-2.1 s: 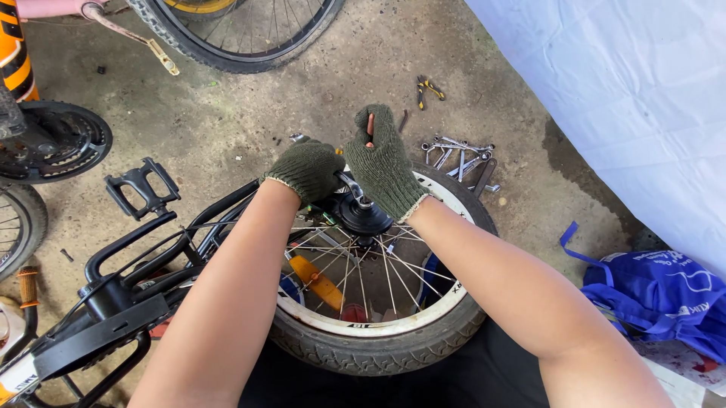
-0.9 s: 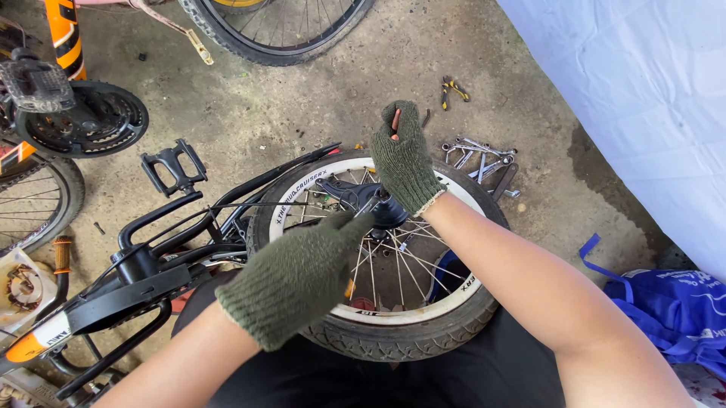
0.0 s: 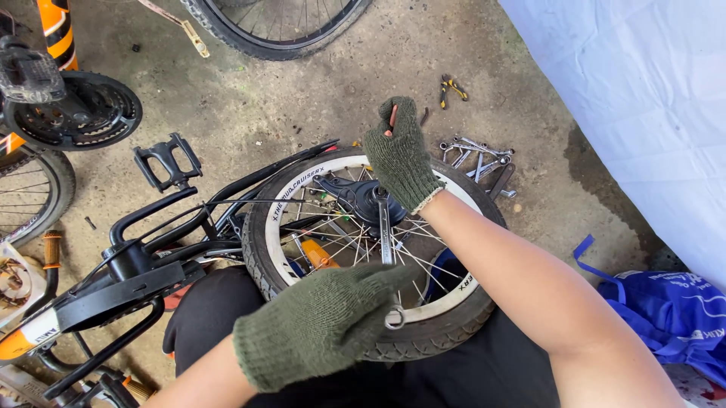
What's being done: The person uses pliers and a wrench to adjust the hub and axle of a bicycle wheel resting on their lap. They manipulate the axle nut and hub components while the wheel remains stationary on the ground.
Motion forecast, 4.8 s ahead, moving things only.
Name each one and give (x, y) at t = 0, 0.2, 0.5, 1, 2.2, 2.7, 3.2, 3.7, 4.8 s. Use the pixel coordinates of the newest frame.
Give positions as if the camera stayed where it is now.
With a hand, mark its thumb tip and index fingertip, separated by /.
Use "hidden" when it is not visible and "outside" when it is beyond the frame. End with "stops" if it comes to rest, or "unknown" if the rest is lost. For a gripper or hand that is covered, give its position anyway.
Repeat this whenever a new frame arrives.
red-handled pliers: (391, 120) (390, 121) (389, 120) (387, 119) (395, 149) (392, 163) (392, 161) (395, 145) (366, 108)
long silver ring wrench: (388, 255) (391, 259) (405, 254) (422, 244) (416, 251) (411, 236) (437, 203) (433, 179) (456, 130)
white-rimmed bicycle wheel with black hub: (373, 249) (373, 250) (374, 248) (373, 246) (383, 234) (382, 241) stops
left hand: (380, 326)/(418, 271) (375, 328)/(418, 301) (433, 329)/(466, 302) (473, 319)/(482, 300) (415, 88)/(414, 83) (413, 98)/(421, 106) (411, 101)/(421, 113) (409, 99)/(429, 105) (330, 48)/(361, 40)
right hand: (379, 134)/(383, 120) (381, 133)/(382, 120) (381, 133)/(380, 118) (373, 134)/(379, 117) (372, 160)/(404, 103) (402, 254)/(408, 195) (437, 223)/(427, 204) (440, 183)/(438, 175) (458, 131)/(448, 112)

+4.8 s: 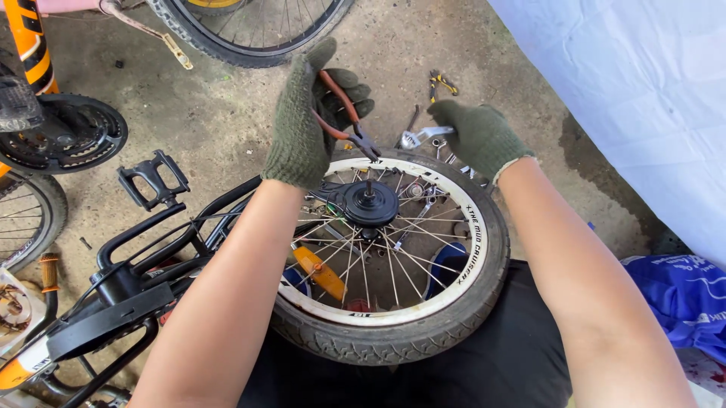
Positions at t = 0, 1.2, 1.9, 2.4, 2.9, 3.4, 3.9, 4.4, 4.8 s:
red-handled pliers: (346, 119) (310, 127) hidden hidden hidden hidden hidden hidden hidden
long silver ring wrench: (442, 131) (359, 165) (378, 161) (377, 158) (377, 168) (402, 158) (455, 165) (447, 171) (446, 184)
left hand: (304, 62)/(336, 51) (298, 71)/(311, 75) (350, 170)/(350, 163) (371, 186)/(375, 173) (372, 182)/(374, 172) (373, 185)/(375, 171) (354, 171)/(367, 161) (350, 146)/(375, 118) (371, 185)/(380, 180)
right hand: (445, 132)/(433, 113) (361, 198)/(381, 189) (381, 200)/(385, 192) (364, 200)/(379, 184) (376, 201)/(387, 190) (400, 172)/(404, 170) (432, 171)/(434, 163) (420, 181)/(421, 170) (413, 190)/(431, 185)

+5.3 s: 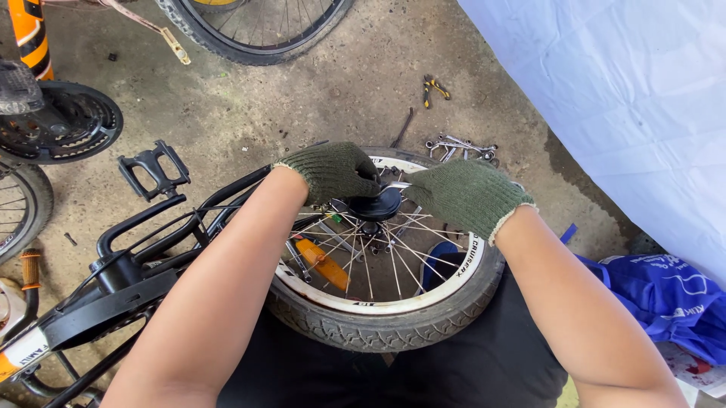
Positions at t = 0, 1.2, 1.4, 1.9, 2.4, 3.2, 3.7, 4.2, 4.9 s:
red-handled pliers: hidden hidden hidden hidden (355, 143) (344, 157) (344, 175) (343, 190) (346, 189)
long silver ring wrench: (437, 187) (431, 207) (432, 207) (424, 211) stops
left hand: (376, 188)/(374, 185) (373, 178)/(382, 174) (374, 184)/(383, 174) (381, 179)/(384, 174) (359, 98)/(375, 58) (328, 137)/(328, 109) (336, 164)/(340, 138) (351, 203)/(361, 168) (348, 201)/(369, 171)
right hand: (408, 194)/(410, 183) (429, 222)/(404, 182) (426, 223)/(410, 195) (425, 232)/(402, 188) (431, 229)/(413, 203) (438, 227)/(427, 220) (442, 223)/(436, 221) (439, 225)/(427, 220) (439, 224)/(428, 219)

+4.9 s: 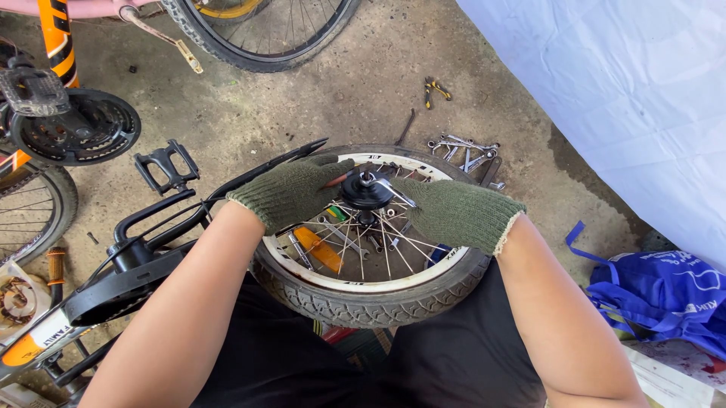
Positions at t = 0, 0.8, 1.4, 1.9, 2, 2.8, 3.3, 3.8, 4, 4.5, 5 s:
long silver ring wrench: (411, 203) (410, 204) (411, 206) (411, 206) (411, 205) (392, 207) (358, 226) (391, 218) (415, 211) (418, 211) (425, 190)
left hand: (340, 190)/(360, 162) (343, 190)/(358, 158) (340, 196)/(348, 170) (339, 194)/(343, 161) (344, 193)/(335, 165) (353, 189)/(335, 177) (350, 190)/(330, 185) (351, 189)/(335, 179) (350, 188)/(346, 169) (353, 185)/(348, 170) (355, 187)/(343, 180)
right hand: (430, 214)/(420, 209) (429, 218)/(422, 213) (437, 214)/(428, 211) (430, 214)/(420, 209) (432, 213)/(421, 210) (393, 258)/(393, 192) (336, 286)/(342, 271) (388, 268)/(395, 237) (413, 244)/(416, 210) (418, 230)/(418, 199) (439, 184)/(449, 192)

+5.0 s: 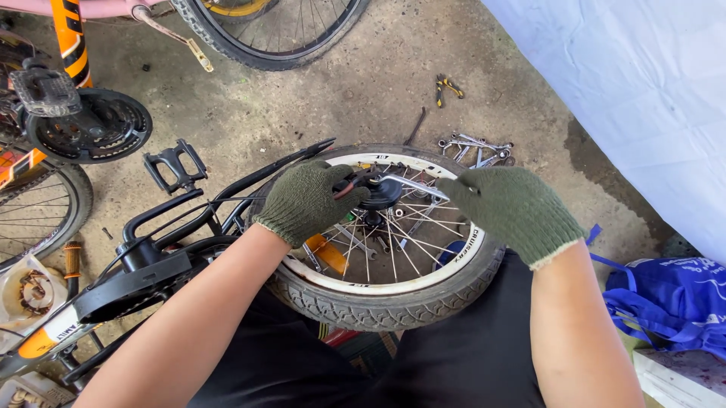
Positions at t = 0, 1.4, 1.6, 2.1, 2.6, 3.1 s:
long silver ring wrench: (433, 192) (440, 179) (439, 176) (434, 178) stops
left hand: (362, 188)/(351, 181) (361, 189)/(347, 160) (358, 194)/(339, 161) (354, 187)/(336, 177) (357, 182)/(344, 171) (348, 188)/(329, 184)
right hand: (448, 185)/(459, 193) (452, 152)/(465, 167) (449, 153)/(459, 166) (450, 154)/(457, 162) (446, 152)/(457, 164) (445, 155)/(457, 169)

